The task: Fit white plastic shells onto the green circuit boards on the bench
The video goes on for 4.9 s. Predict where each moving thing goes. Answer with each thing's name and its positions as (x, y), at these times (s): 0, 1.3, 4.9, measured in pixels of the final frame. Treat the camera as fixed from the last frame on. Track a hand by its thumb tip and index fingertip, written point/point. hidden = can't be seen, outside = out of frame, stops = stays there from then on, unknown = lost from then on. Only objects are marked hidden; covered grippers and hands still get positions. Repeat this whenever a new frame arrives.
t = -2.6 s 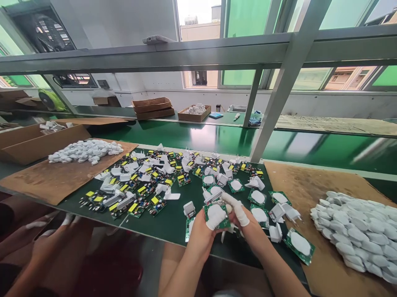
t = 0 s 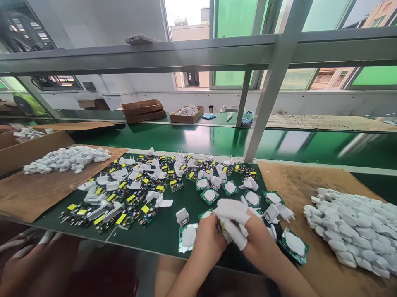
green circuit board with white plug: (228, 224) (225, 225) (178, 143)
left hand: (231, 226)/(230, 214) (217, 210)/(216, 198) unknown
right hand: (225, 226)/(212, 219) (231, 225)/(233, 202) unknown

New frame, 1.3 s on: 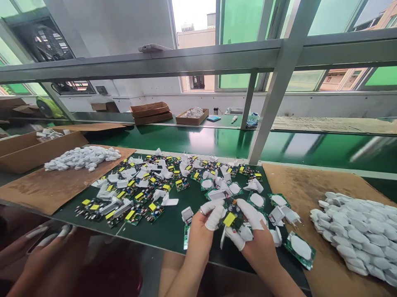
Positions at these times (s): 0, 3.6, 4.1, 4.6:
green circuit board with white plug: (230, 219) (186, 143) stops
green circuit board with white plug: (187, 231) hidden hidden (197, 202)

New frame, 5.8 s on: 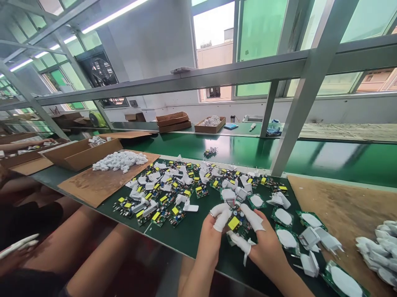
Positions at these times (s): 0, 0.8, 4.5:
green circuit board with white plug: (234, 222) (233, 223) (215, 157)
left hand: (228, 212)/(231, 208) (228, 223)/(229, 215) (235, 221)/(223, 202)
right hand: (240, 228)/(243, 204) (240, 227)/(233, 205) unknown

